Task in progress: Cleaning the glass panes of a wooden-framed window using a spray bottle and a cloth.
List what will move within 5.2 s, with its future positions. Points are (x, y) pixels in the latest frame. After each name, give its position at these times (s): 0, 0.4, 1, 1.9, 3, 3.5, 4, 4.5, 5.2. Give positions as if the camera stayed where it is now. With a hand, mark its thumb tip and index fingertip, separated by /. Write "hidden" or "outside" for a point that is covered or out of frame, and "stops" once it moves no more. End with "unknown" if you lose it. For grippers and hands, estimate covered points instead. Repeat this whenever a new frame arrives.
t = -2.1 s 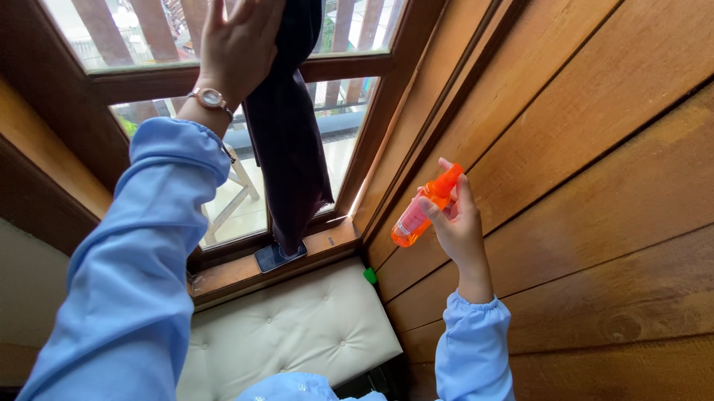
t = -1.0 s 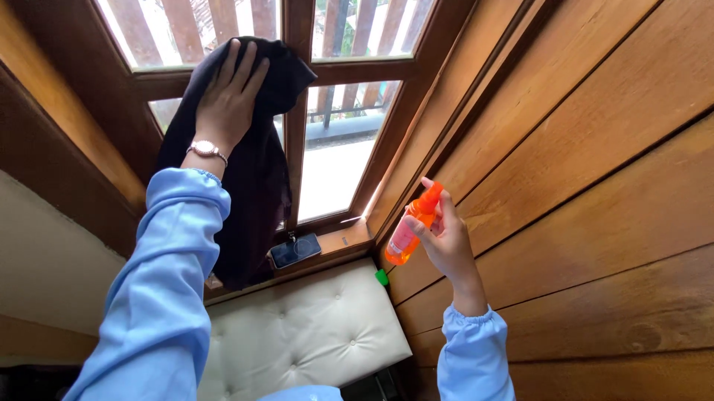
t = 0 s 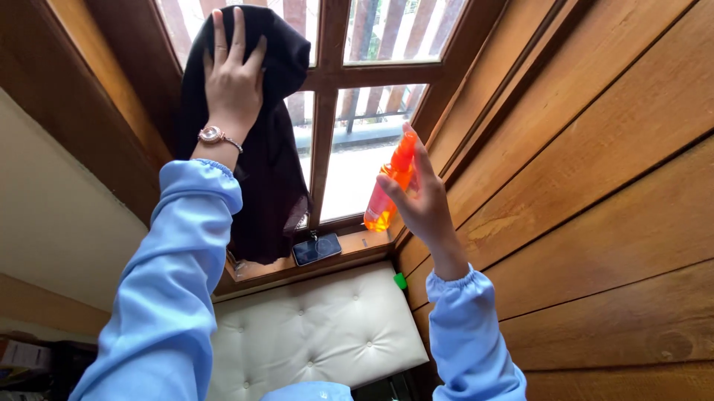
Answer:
orange spray bottle: (390, 184) (408, 205) (388, 186) (408, 180) (404, 159) (407, 160) (393, 157) (378, 182) (310, 204)
dark purple cloth: (266, 134) (267, 152) (274, 153) (276, 189) (301, 154) (301, 155) (307, 160) (302, 181) (299, 204)
left hand: (260, 65)/(261, 44) (260, 82)/(257, 82) (267, 94)/(262, 91) (237, 103)/(240, 96) (266, 98)/(266, 98) (271, 114)/(273, 116) (288, 122)/(293, 122) (293, 141)/(298, 139) (317, 146)/(322, 144)
right hand: (381, 178)/(408, 126) (400, 195)/(423, 151) (376, 172)/(402, 128) (399, 170)/(417, 130) (396, 147)/(419, 109) (397, 150)/(414, 123) (389, 143)/(405, 124) (375, 170)/(401, 151) (303, 188)/(312, 166)

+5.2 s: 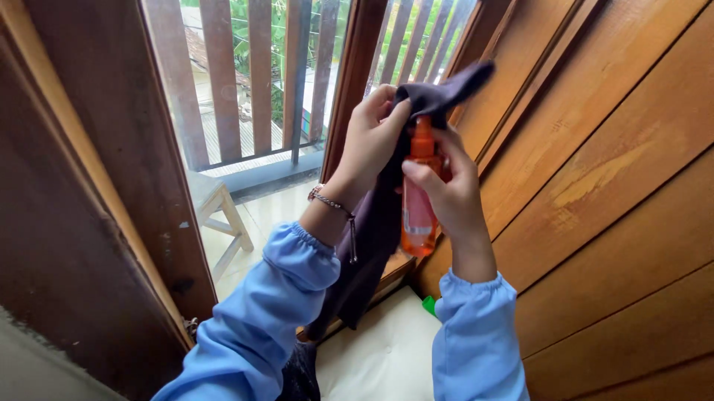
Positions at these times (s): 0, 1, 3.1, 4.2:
orange spray bottle: (419, 193) (435, 132) (370, 135) (368, 110)
dark purple cloth: (379, 206) (430, 109) hidden (414, 176)
left hand: (409, 104)/(412, 104) (434, 160)/(425, 126) (382, 152)/(362, 121) (381, 134)/(359, 104)
right hand: (410, 165)/(413, 133) (428, 113)/(452, 97) unknown

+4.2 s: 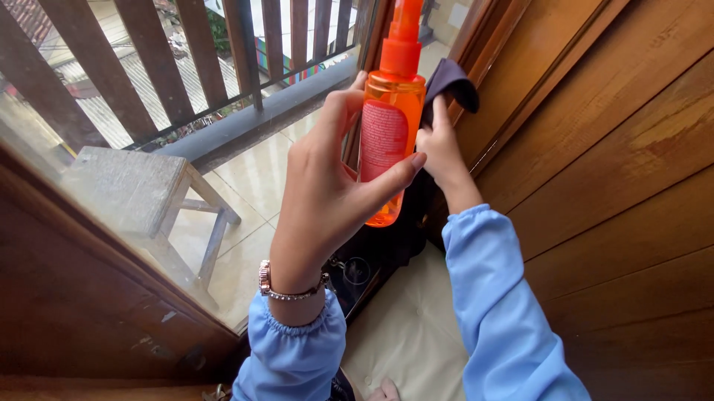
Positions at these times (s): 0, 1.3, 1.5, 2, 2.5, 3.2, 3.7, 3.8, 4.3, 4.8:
orange spray bottle: (390, 117) (411, 178) (410, 176) (411, 182) stops
dark purple cloth: (430, 156) (416, 111) (417, 103) (370, 260) (373, 245) (397, 224) (391, 237) (380, 249) (374, 242) (375, 251)
left hand: (422, 158)/(372, 106) (402, 222)/(402, 164) (400, 219)/(398, 163) (401, 227)/(404, 169) (404, 225)/(404, 174) (403, 222)/(403, 167) stops
right hand: (413, 125)/(429, 82) (394, 133)/(422, 80) (382, 137)/(404, 87) (353, 208)/(359, 185) (357, 241)/(359, 215) (387, 136)/(403, 98) (389, 160)/(394, 146) (379, 180)/(380, 170) (352, 188)/(359, 168) (354, 199)/(365, 172)

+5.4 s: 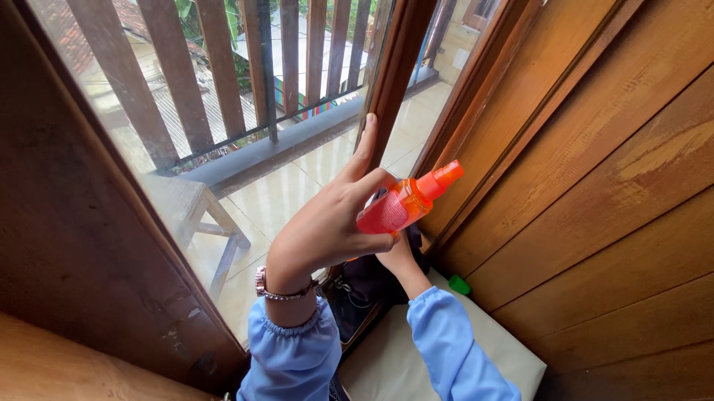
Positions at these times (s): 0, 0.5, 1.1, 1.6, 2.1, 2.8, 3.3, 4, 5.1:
dark purple cloth: (370, 270) (397, 251) (398, 258) (383, 272) (397, 253) (395, 255) (380, 268) (408, 241) (381, 268)
right hand: (364, 222)/(367, 208) (393, 167)/(410, 139) (407, 187)/(402, 185) (372, 211)/(377, 193) (393, 161)/(405, 123) (402, 186)/(404, 181) (382, 203)/(389, 185) (418, 136)/(426, 111) (373, 192)/(384, 170)

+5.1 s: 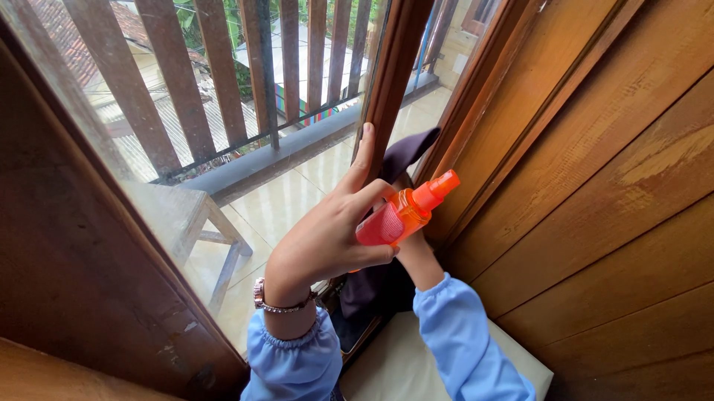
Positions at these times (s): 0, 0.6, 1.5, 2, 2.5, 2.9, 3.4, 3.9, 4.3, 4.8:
dark purple cloth: (377, 276) (402, 258) (389, 267) (403, 257) (383, 275) (382, 271) (404, 254) (400, 261) (381, 276) (401, 258)
right hand: (369, 201)/(381, 178) (409, 167)/(416, 145) (388, 180)/(402, 148) (406, 161)/(416, 140) (369, 217)/(372, 204) (366, 212)/(370, 196) (404, 150)/(419, 118) (398, 192)/(407, 176) (363, 223)/(372, 205) (388, 185)/(403, 135)

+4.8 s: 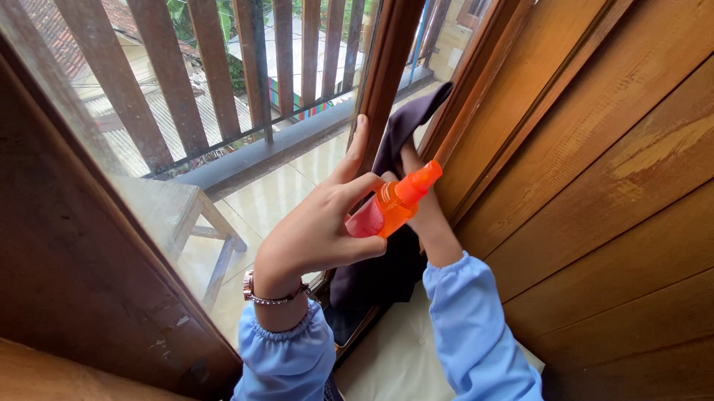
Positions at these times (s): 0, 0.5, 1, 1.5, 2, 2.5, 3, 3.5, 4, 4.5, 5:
dark purple cloth: (390, 251) (397, 246) (382, 264) (380, 263) (399, 248) (380, 267) (365, 267) (396, 254) (373, 277) (389, 262) (410, 233)
right hand: (377, 177)/(392, 126) (410, 154)/(414, 120) (372, 201)/(373, 194) (367, 181)/(382, 142) (409, 144)/(426, 110) (371, 208)/(375, 199) (370, 200)/(371, 189) (402, 164)/(417, 124) (360, 222)/(366, 202) (375, 189)/(391, 153) (416, 119)/(429, 88)

